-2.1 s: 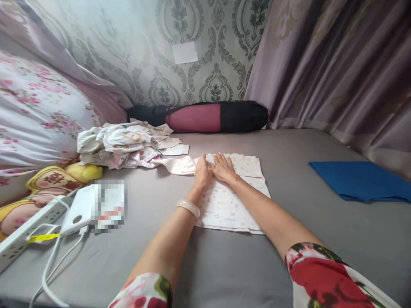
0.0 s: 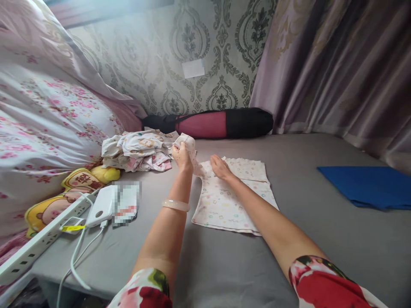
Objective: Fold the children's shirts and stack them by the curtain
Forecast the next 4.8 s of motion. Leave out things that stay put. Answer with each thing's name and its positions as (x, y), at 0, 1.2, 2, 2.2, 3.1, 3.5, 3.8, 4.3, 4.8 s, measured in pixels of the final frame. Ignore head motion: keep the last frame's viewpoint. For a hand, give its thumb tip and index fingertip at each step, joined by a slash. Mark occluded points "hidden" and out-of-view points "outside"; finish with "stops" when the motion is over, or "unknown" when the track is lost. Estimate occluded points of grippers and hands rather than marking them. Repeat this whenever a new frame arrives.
left hand: (182, 142)/(183, 142) (210, 167)/(210, 160) (214, 166)/(213, 162) (228, 167)/(227, 161) (227, 169)/(215, 163) (227, 169)/(216, 165) (224, 168)/(218, 164) (226, 169)/(229, 162) (227, 169)/(226, 161)
right hand: (211, 159)/(208, 158) (242, 166)/(241, 160) (256, 165)/(257, 159) (248, 164)/(245, 157) (237, 171)/(240, 164) (237, 168)/(238, 165) (242, 169)/(239, 165) stops

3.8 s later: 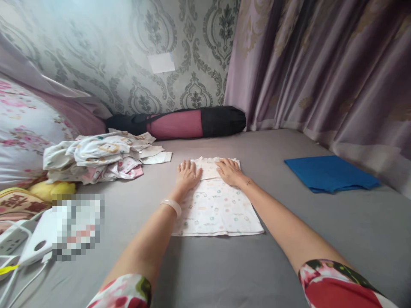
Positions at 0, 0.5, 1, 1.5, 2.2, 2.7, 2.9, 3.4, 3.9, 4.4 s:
left hand: (201, 169)/(195, 165) (203, 169)/(206, 162) (203, 169)/(203, 161) (204, 183)/(205, 172) (203, 209)/(206, 190) (197, 219)/(200, 196) (185, 221)/(186, 199) (174, 224)/(166, 225) (176, 225)/(166, 231) (174, 216)/(176, 219)
right hand: (218, 168)/(216, 164) (217, 169)/(215, 161) (217, 169)/(215, 161) (213, 183)/(209, 174) (218, 210)/(211, 193) (224, 223)/(217, 202) (239, 230)/(229, 209) (260, 233)/(251, 223) (263, 231)/(256, 230) (262, 219)/(259, 227)

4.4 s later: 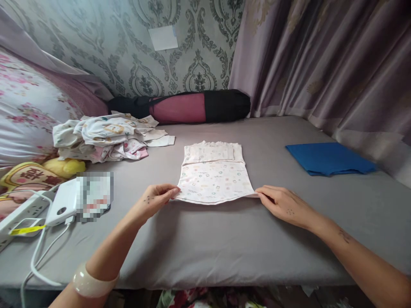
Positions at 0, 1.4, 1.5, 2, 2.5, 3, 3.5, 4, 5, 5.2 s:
white patterned children's shirt: (214, 174) (213, 155) stops
left hand: (180, 190)/(181, 194) (184, 140)/(185, 146) (184, 139)/(185, 145) (188, 141)/(188, 144) (189, 145)/(189, 145) (198, 146)/(194, 143) (210, 154)/(210, 146) (210, 154)/(208, 147) (194, 152)/(189, 146) (194, 152)/(190, 146)
right hand: (260, 194)/(257, 202) (243, 145)/(240, 139) (243, 143)/(240, 138) (241, 141)/(240, 138) (239, 144)/(241, 141) (234, 144)/(232, 140) (212, 155)/(210, 146) (214, 154)/(215, 146) (229, 150)/(237, 144) (229, 150)/(237, 144)

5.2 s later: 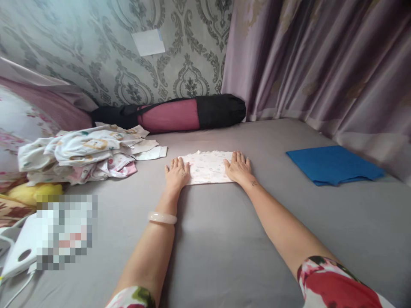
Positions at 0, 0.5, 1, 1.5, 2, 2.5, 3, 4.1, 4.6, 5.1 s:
left hand: (188, 165)/(183, 158) (196, 165)/(190, 158) (198, 163)/(191, 156) (206, 167)/(200, 159) (206, 166)/(206, 158) (205, 167)/(205, 163) (188, 164)/(188, 165) (165, 157)/(172, 157) (158, 159)/(163, 158) (153, 159)/(161, 159)
right hand: (226, 160)/(234, 153) (221, 162)/(228, 153) (218, 161)/(222, 152) (214, 165)/(216, 156) (209, 166)/(209, 156) unknown

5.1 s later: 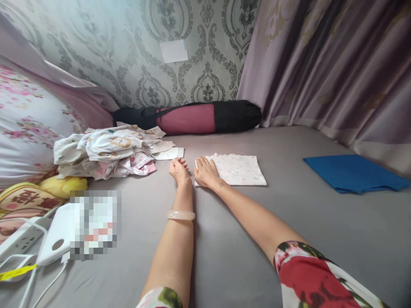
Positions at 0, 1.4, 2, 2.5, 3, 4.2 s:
left hand: (174, 160)/(181, 159) (221, 168)/(218, 161) (221, 169)/(218, 163) (219, 169)/(214, 162) (214, 165)/(208, 158) (202, 164)/(203, 162)
right hand: (195, 168)/(196, 159) (228, 167)/(227, 158) (231, 167)/(230, 158) (237, 166)/(240, 157) (241, 163)/(247, 155) (249, 162)/(245, 159)

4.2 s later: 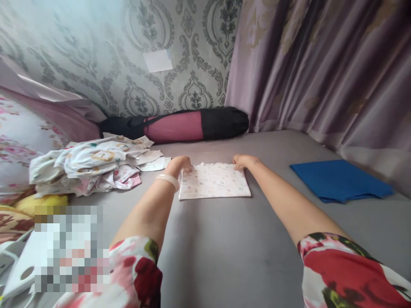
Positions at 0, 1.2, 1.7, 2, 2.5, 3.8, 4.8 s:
white patterned children's shirt: (214, 181) (214, 178) (216, 167) (216, 158) (218, 183) (216, 189) (216, 189)
left hand: (190, 173)/(190, 170) (187, 169)/(186, 171) (184, 159)/(184, 159) (184, 157)/(187, 156) (185, 187)/(191, 187) (214, 183)/(214, 175) (213, 181)/(212, 173)
right hand: (236, 170)/(233, 166) (238, 164)/(235, 162) (245, 153)/(241, 151) (247, 152)/(243, 150) (251, 185)/(244, 185) (218, 188)/(215, 175) (219, 184)/(216, 174)

